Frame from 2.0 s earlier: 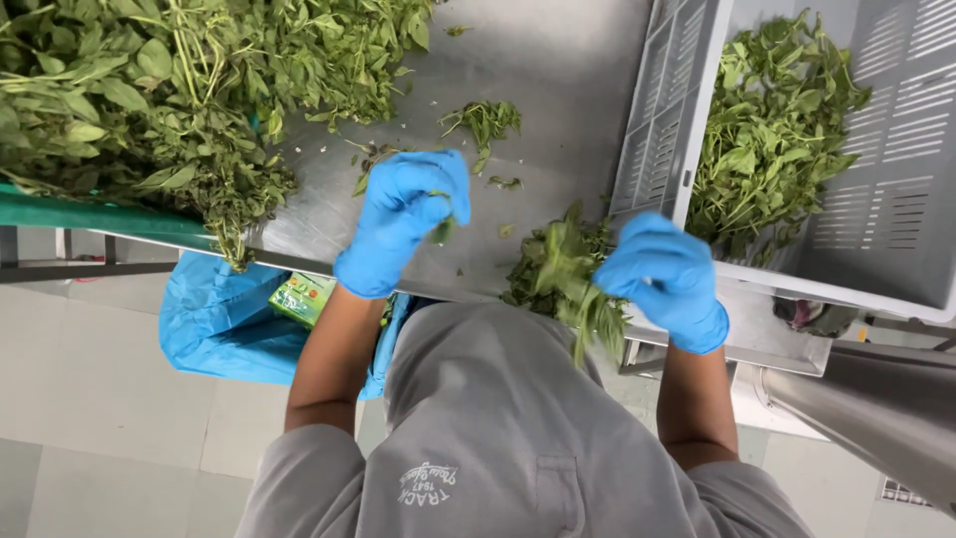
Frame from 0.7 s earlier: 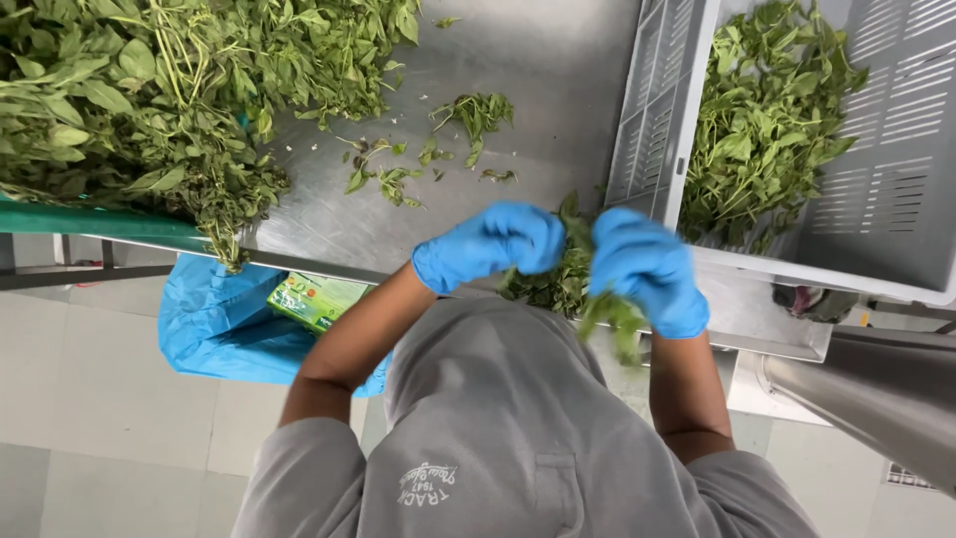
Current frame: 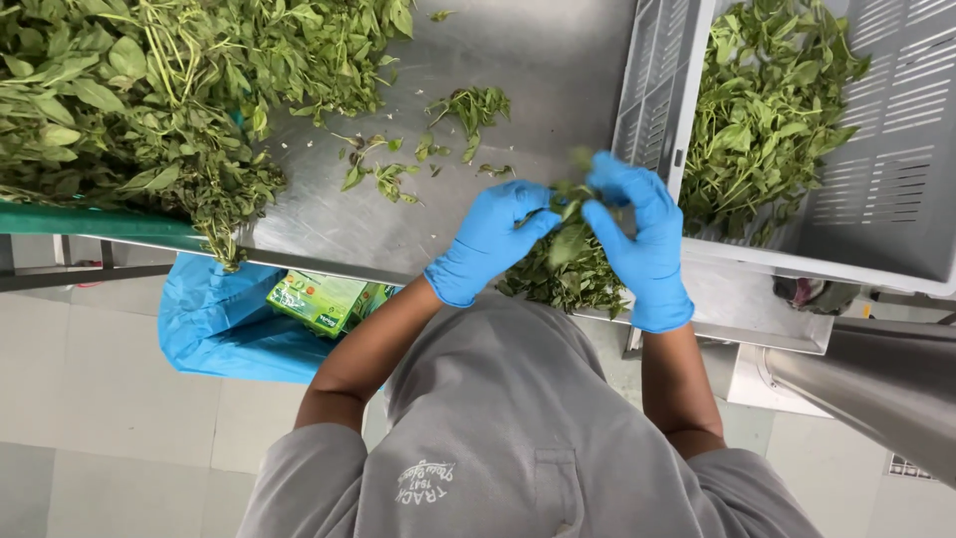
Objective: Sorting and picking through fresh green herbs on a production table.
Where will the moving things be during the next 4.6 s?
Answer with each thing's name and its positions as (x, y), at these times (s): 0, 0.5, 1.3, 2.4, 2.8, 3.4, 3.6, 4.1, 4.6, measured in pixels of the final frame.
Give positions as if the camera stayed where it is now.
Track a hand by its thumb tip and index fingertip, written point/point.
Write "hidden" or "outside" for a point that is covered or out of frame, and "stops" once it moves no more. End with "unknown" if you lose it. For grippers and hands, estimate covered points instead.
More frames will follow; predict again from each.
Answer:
leafy green herb sprig: (569, 218) (552, 216) (862, 98) hidden hidden hidden hidden hidden hidden
herb sprig with pointed leaves: (472, 109) (472, 109) (472, 109) (451, 114) (492, 126) (510, 152) (478, 145) (541, 169) (521, 203)
left hand: (562, 222)/(547, 213) (545, 232)/(529, 223) (508, 213)/(503, 199) (455, 212)/(456, 201) (489, 176)/(483, 150) (493, 186)/(496, 182) (484, 184)/(488, 182) (495, 219)/(502, 199) (504, 207)/(506, 190)
right hand: (585, 206)/(599, 164) (556, 238)/(551, 222) (912, 120)/(932, 128) (452, 72)/(449, 63) (538, 211)/(554, 212) (500, 218)/(522, 166) (545, 172)/(545, 162) (551, 192)/(544, 187) (517, 211)/(518, 199)

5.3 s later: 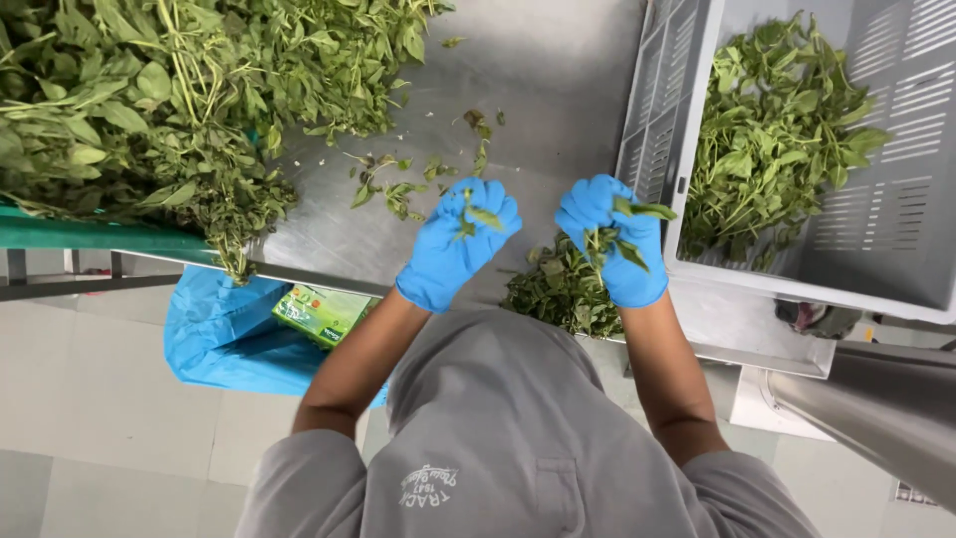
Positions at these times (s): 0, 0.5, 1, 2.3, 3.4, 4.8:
herb sprig with pointed leaves: (620, 236) (587, 188) hidden hidden hidden hidden
left hand: (460, 206)/(476, 213) (557, 272)/(547, 256) (387, 205)/(383, 203) (392, 161)/(368, 141) (373, 108)/(362, 90) (565, 248)/(568, 204)
right hand: (619, 199)/(610, 221) (649, 145)/(589, 130) (758, 68)/(807, 49) (548, 32)/(578, 3) (443, 46)/(441, 20) (593, 279)/(634, 268)

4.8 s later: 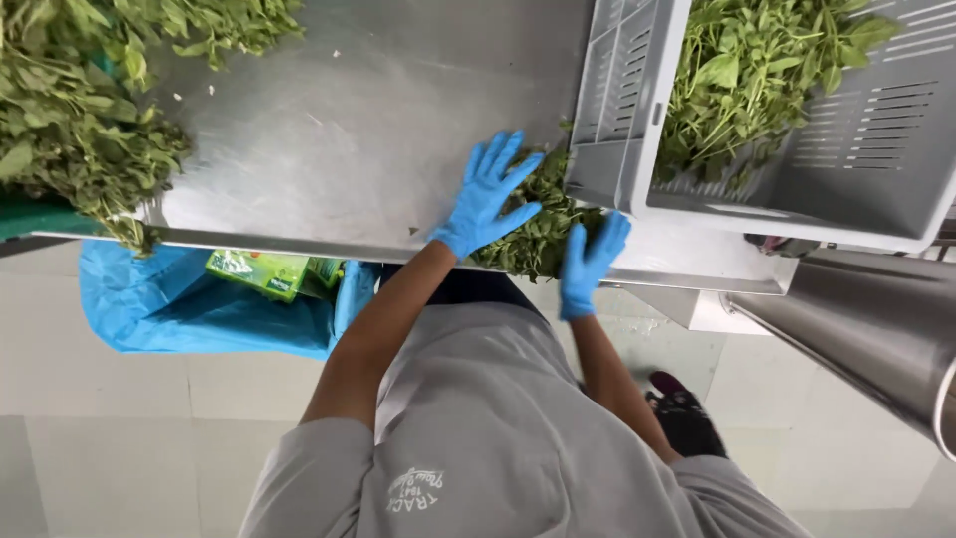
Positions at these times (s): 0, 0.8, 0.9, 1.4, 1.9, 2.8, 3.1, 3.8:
pile of herb trimmings: (544, 224) (268, 242) (241, 253) (306, 272) stops
left hand: (538, 206)/(538, 153) (251, 224)/(248, 192) (232, 261)/(214, 224) (267, 257)/(256, 237) (293, 167)/(288, 139) (141, 243)/(103, 250) (148, 238)/(110, 219) (195, 200)/(156, 166)
right hand: (572, 230)/(617, 212) (250, 228)/(265, 190) (233, 270)/(228, 225) (467, 127)/(496, 97) (293, 228)/(285, 177) (344, 136)/(375, 87) (226, 289)/(210, 260) (259, 216)/(236, 198)

